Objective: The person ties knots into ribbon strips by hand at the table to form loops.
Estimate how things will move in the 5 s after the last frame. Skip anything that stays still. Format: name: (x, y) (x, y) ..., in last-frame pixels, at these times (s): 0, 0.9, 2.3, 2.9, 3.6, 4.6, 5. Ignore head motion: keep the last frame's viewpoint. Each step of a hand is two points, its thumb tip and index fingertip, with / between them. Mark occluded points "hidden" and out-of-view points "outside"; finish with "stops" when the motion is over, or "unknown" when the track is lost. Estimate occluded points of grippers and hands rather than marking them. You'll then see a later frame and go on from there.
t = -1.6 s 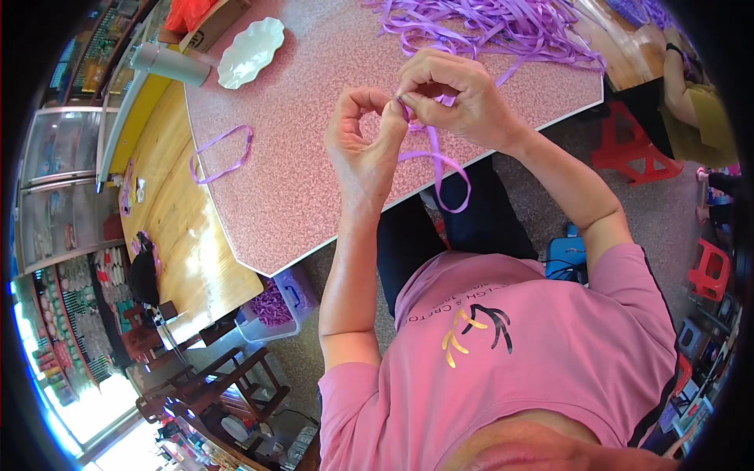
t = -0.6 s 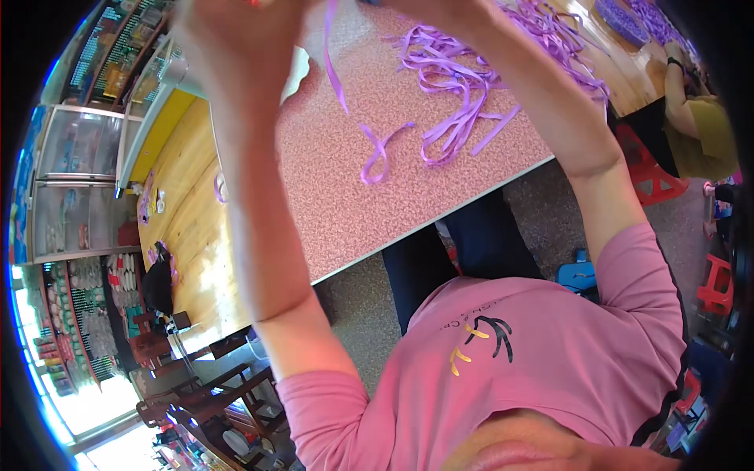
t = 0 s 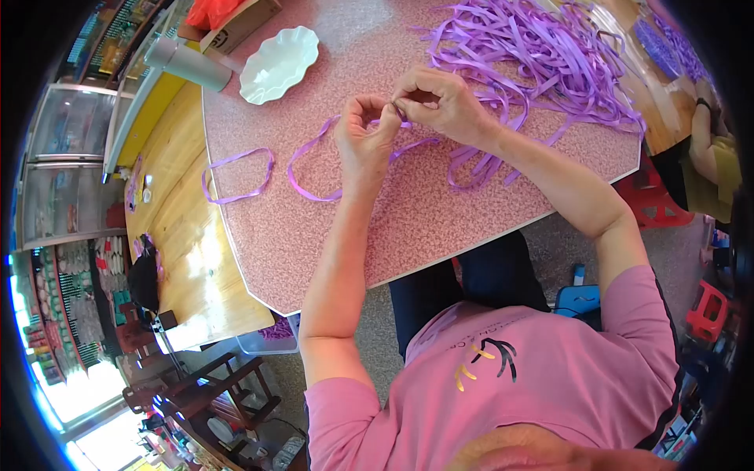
right hand: (405, 104)/(400, 99) (414, 109)/(415, 100) (415, 108)/(410, 102) (415, 107)/(411, 99) (414, 115)/(407, 104) (412, 116)/(409, 106) (417, 115)/(415, 107)

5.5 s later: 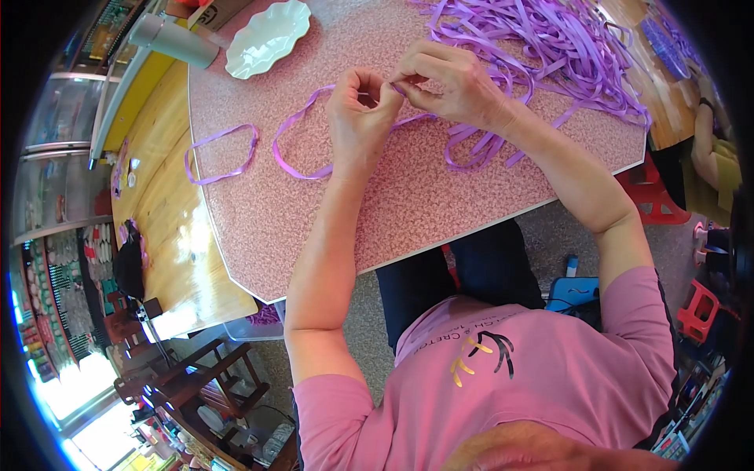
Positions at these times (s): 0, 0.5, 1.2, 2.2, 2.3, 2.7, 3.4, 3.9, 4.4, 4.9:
purple ribbon strip: (275, 147) (276, 145) (276, 145) (275, 144) (275, 146) (275, 147) (274, 145) (298, 127) (390, 144) (395, 144)
left hand: (393, 87)/(384, 87) (398, 90)/(391, 87) (398, 95)/(385, 92) (396, 88)/(391, 88) (395, 86)/(392, 86) (385, 83)/(380, 84) (393, 83)/(391, 84) (383, 87)/(378, 88) (394, 82)/(390, 82) (394, 73)/(393, 63)

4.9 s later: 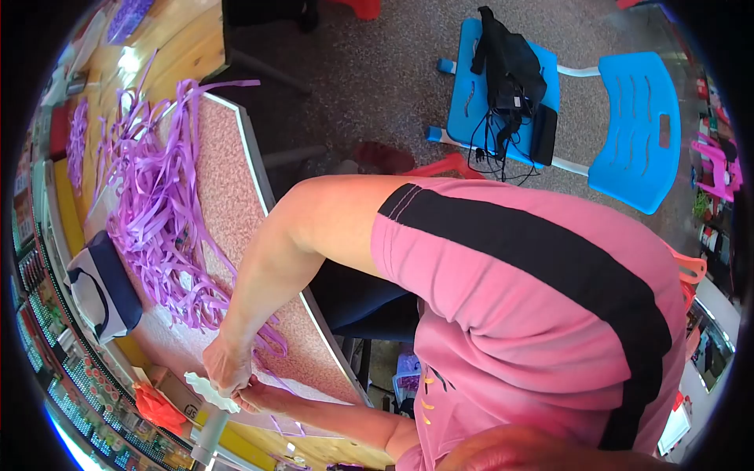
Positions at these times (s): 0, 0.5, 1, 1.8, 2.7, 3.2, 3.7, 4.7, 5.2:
purple ribbon strip: (275, 378) (270, 373) (262, 368) (270, 422) (275, 427) (276, 427) (278, 428) (276, 427) (208, 405)
left hand: (231, 384)/(225, 377) (223, 363)/(216, 357) (221, 335)/(215, 331) (235, 381)/(229, 381) (230, 387)/(227, 383) (229, 393)/(228, 387) (230, 401)/(229, 393) (231, 401)/(225, 395) (236, 419)/(234, 419)
right hand: (239, 393)/(234, 388) (232, 379)/(228, 372) (230, 375)/(227, 372) (229, 380)/(228, 373) (225, 378)/(220, 377) (227, 379)/(222, 377) (236, 387)/(239, 379) (227, 388)/(230, 382) (117, 396)/(122, 376)

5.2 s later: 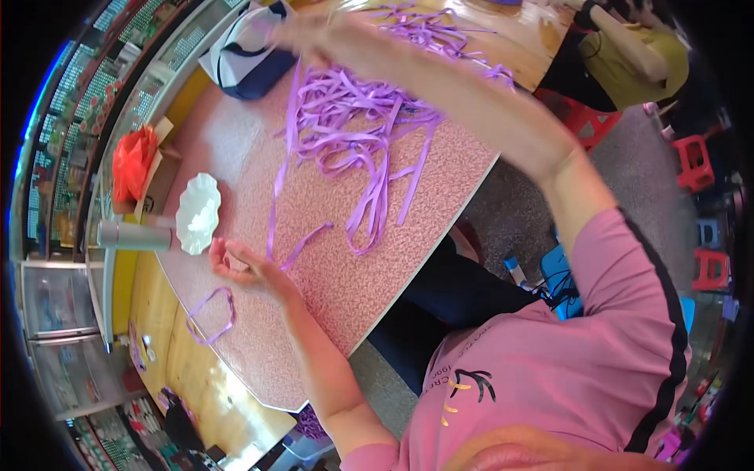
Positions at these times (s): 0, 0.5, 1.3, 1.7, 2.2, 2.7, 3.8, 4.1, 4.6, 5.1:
left hand: (230, 241)/(218, 241) (250, 228)/(240, 223) (255, 222)/(249, 217) (253, 218)/(250, 213) (257, 217)/(255, 214) (258, 217)/(255, 212) (258, 219)/(255, 214) (259, 220)/(256, 214) (259, 219)/(259, 215) (271, 164)/(260, 148)
right hand: (271, 41)/(283, 54) outside (458, 0)/outside (473, 340)/(395, 400) outside (560, 429)/outside (307, 135)/(308, 131) (304, 146)/(308, 139) (289, 128)/(297, 132) (256, 158)/(264, 161)

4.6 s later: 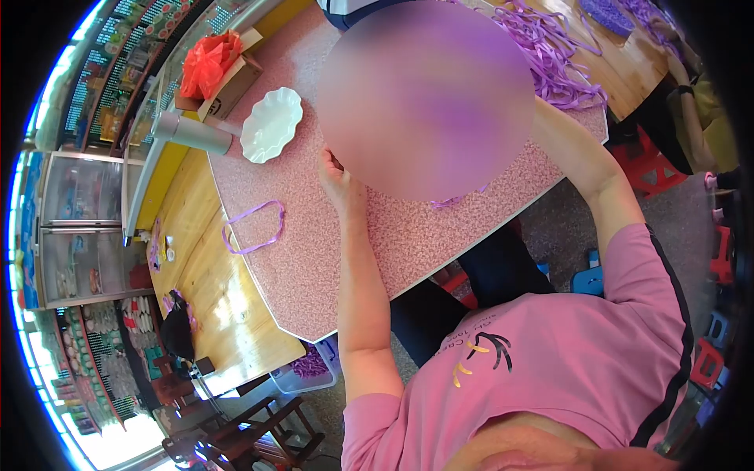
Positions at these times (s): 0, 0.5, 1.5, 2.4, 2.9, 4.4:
purple ribbon strip: hidden (404, 96) (328, 135) (330, 117) (339, 131) (351, 138)
left hand: (346, 143)/(346, 140) (387, 94)/(376, 77) (328, 132)/(329, 139) (322, 127)/(324, 125) (340, 136)/(336, 135) (334, 126)/(352, 138)
right hand: (402, 70)/(407, 75) (372, 84)/(376, 90) (337, 138)/(325, 132) (343, 110)/(341, 102) (346, 135)/(344, 132) (362, 134)/(358, 129)

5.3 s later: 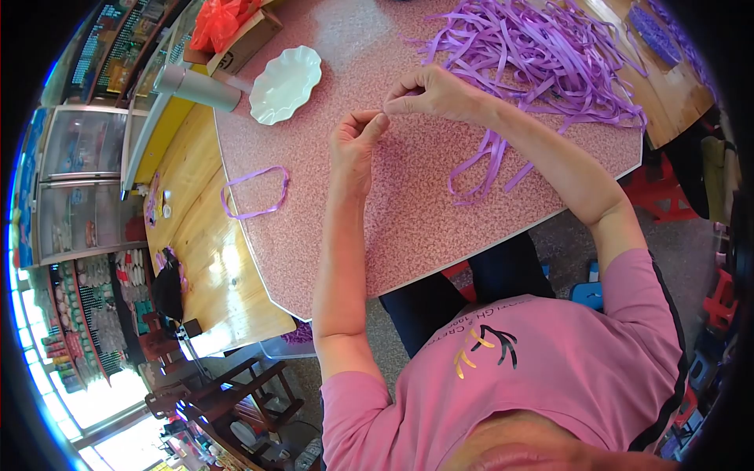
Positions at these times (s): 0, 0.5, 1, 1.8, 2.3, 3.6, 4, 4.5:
purple ribbon strip: (384, 113) (410, 94) (385, 107) (400, 113) (389, 112) (380, 110) stops

